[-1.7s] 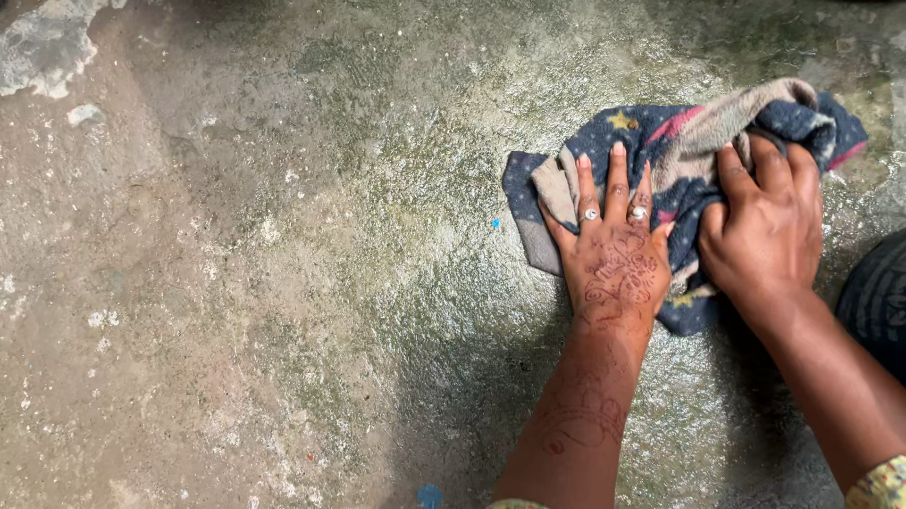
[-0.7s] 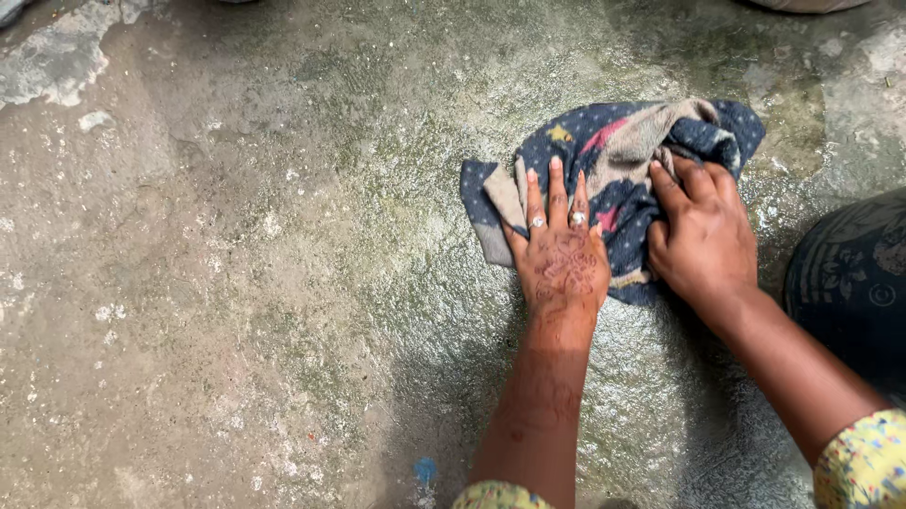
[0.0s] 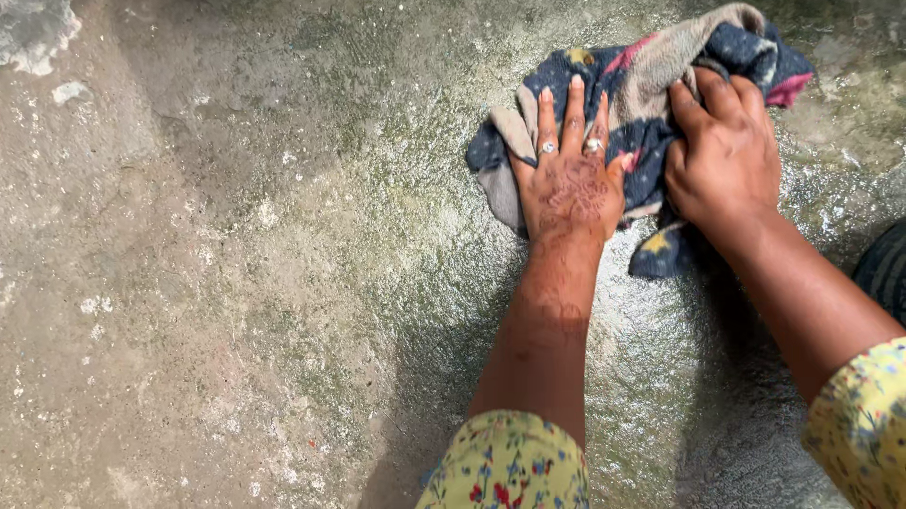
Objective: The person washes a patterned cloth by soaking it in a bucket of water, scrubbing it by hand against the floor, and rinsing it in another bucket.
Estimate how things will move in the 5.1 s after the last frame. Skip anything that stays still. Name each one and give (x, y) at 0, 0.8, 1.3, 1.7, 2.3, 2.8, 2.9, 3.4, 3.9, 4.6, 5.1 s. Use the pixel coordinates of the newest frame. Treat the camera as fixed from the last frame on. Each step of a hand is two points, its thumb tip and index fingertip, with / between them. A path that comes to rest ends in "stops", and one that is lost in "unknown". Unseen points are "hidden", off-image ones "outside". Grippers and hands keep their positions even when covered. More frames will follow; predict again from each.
navy star-patterned cloth: (640, 124) (618, 201) (583, 148) (572, 108) (559, 183) (551, 101) (550, 89) (539, 142) (546, 149) (546, 118) (539, 125)
left hand: (624, 163)/(602, 96) (599, 252)/(575, 190) (569, 172)/(539, 115) (546, 138)/(529, 69) (538, 229)/(515, 168) (536, 134)/(512, 67) (533, 123)/(512, 55) (531, 177)/(503, 117) (541, 185)/(514, 126) (533, 155)/(509, 93) (527, 158)/(503, 100)
right hand: (682, 143)/(676, 87) (673, 245)/(657, 183) (628, 166)/(617, 107) (618, 132)/(605, 72) (616, 221)/(604, 161) (598, 116)/(582, 61) (596, 108)/(580, 53) (599, 174)/(581, 118) (603, 171)/(583, 115) (591, 137)/(574, 82) (586, 141)/(568, 84)

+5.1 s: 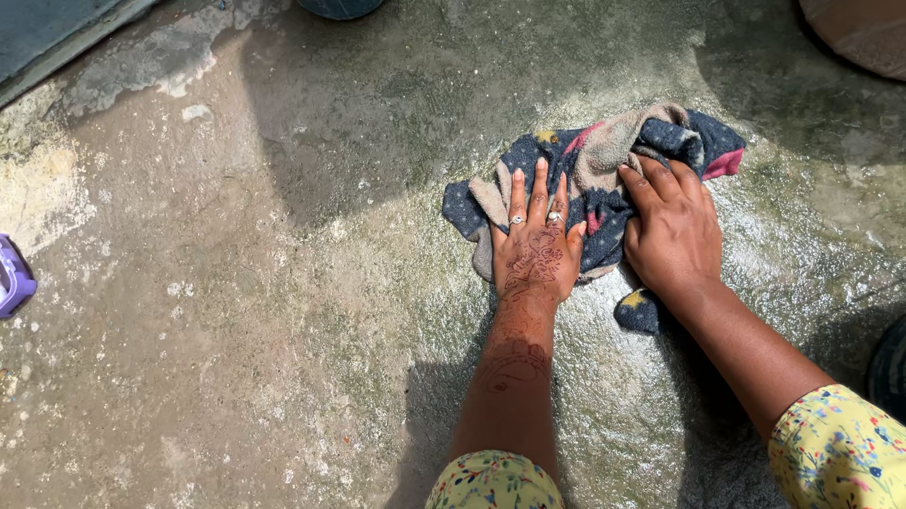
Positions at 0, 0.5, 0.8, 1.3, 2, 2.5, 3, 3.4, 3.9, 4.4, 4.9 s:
navy star-patterned cloth: (595, 195) (582, 224) (558, 248) (477, 305) (371, 391) (273, 483) outside (375, 435) (401, 443) outside (211, 501)
left hand: (582, 223)/(563, 171) (559, 260)/(545, 203) (534, 288)/(516, 232) (441, 349)/(417, 295) (344, 438)/(311, 384) outside/(203, 486) outside (398, 465)/(359, 417) (385, 484)/(349, 431) outside (229, 501)/(169, 485)
right hand: (639, 213)/(624, 162) (629, 248)/(607, 196) (607, 276)/(577, 224) (521, 330)/(476, 283) (413, 416)/(367, 373) outside/(279, 471) outside (453, 472)/(418, 423) (467, 498)/(438, 447) outside (277, 501)/(242, 476)

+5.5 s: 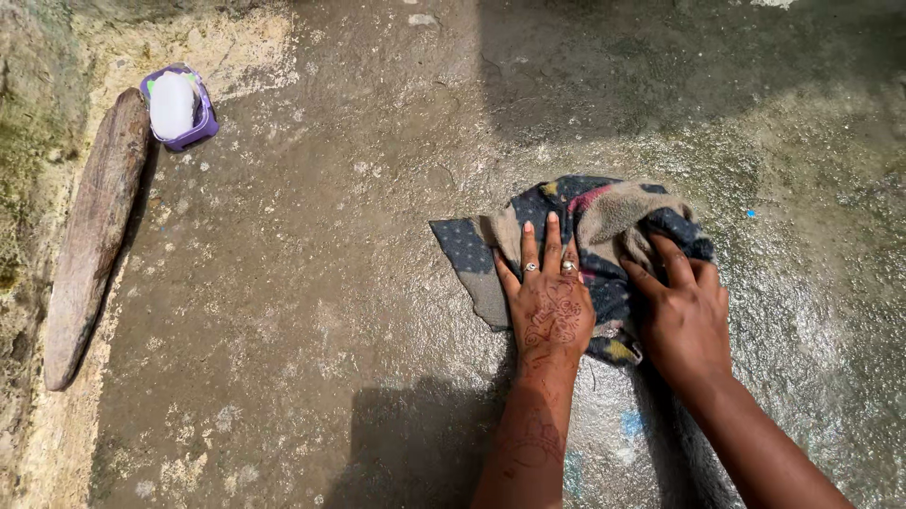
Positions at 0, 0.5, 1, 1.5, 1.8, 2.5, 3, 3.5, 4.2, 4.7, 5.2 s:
navy star-patterned cloth: (583, 259) (497, 315) (449, 356) (512, 298) (492, 311) (482, 275) (462, 206) (462, 152) (455, 94) (441, 48) (436, 32)
left hand: (580, 277)/(568, 235) (475, 354)/(437, 297) (404, 356)/(369, 324) (397, 345)/(376, 286) (392, 263)/(318, 207) (468, 280)/(437, 239) (459, 208)/(426, 171) (456, 155)/(424, 122) (448, 94)/(418, 64) (430, 41)/(406, 12) (428, 23)/outside
right hand: (647, 310)/(625, 262) (549, 374)/(516, 334) (504, 348)/(497, 319) (599, 202)/(592, 161) (549, 177)/(569, 116) (488, 298)/(494, 246) (483, 214)/(484, 180) (478, 158)/(479, 126) (469, 96)/(469, 71) (449, 42)/(452, 16) (445, 25)/(449, 2)

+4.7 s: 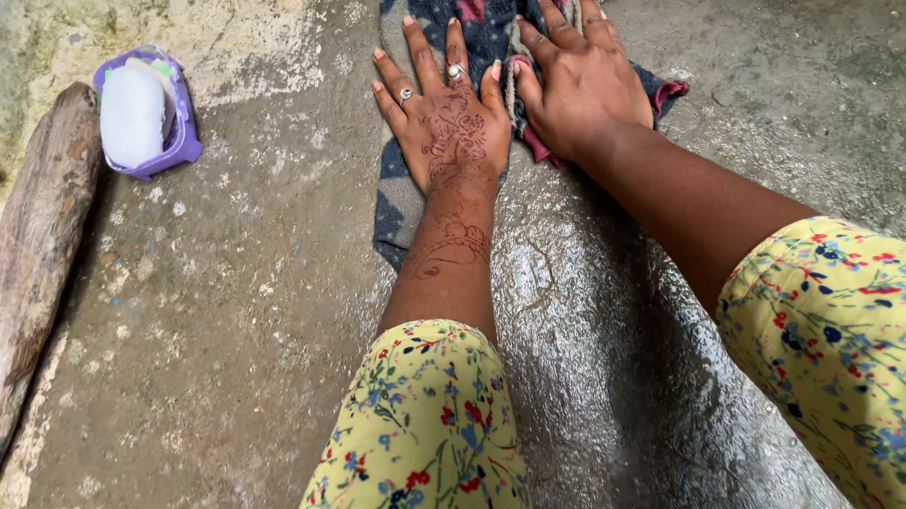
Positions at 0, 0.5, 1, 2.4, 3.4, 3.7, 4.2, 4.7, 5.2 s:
navy star-patterned cloth: (505, 73) (495, 45) (481, 41) (307, 326) outside outside outside outside outside
left hand: (489, 65)/(448, 16) (483, 31)/outside (469, 38)/outside (290, 345)/(233, 296) outside outside outside outside outside
right hand: (521, 66)/(523, 19) (512, 34)/outside (494, 64)/(497, 5) (327, 366)/(298, 306) outside outside outside outside outside

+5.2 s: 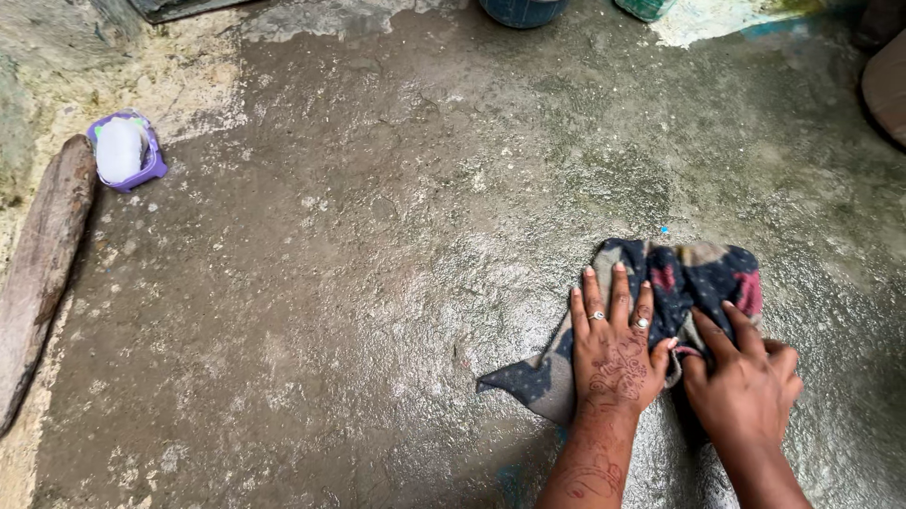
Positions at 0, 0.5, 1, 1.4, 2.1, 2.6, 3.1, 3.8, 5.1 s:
navy star-patterned cloth: (654, 311) (670, 313) (590, 303) (440, 322) (413, 291) (529, 214) (554, 289) (455, 356) (410, 276)
left hand: (670, 336)/(642, 277) (666, 325)/(652, 282) (584, 316)/(555, 271) (409, 360)/(390, 312) (415, 305)/(390, 277) (538, 220)/(520, 184) (556, 300)/(545, 258) (427, 388)/(397, 346) (380, 302)/(362, 265)
right hand: (692, 358)/(699, 314) (698, 348)/(701, 312) (600, 333)/(600, 291) (454, 361)/(440, 314) (455, 296)/(431, 274) (576, 229)/(561, 197) (594, 326)/(587, 283) (462, 396)/(447, 353) (419, 300)/(399, 270)

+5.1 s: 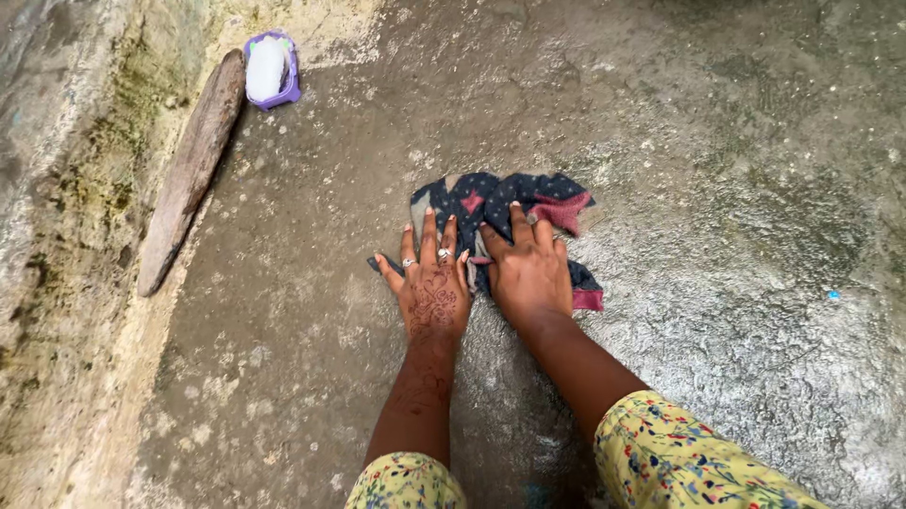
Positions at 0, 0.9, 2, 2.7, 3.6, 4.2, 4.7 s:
navy star-patterned cloth: (495, 236) (496, 242) (307, 377) (248, 307) (187, 426) (251, 381) (392, 297)
left hand: (462, 256)/(451, 216) (469, 267)/(452, 231) (277, 420)/(257, 375) (216, 341)/(198, 308) (155, 484)/(132, 448) (253, 419)/(221, 393) (379, 322)/(354, 289)
right hand: (499, 261)/(486, 228) (505, 270)/(491, 237) (319, 421)/(294, 382) (264, 335)/(234, 309) (221, 461)/(177, 435) (286, 425)/(267, 389) (430, 327)/(416, 293)

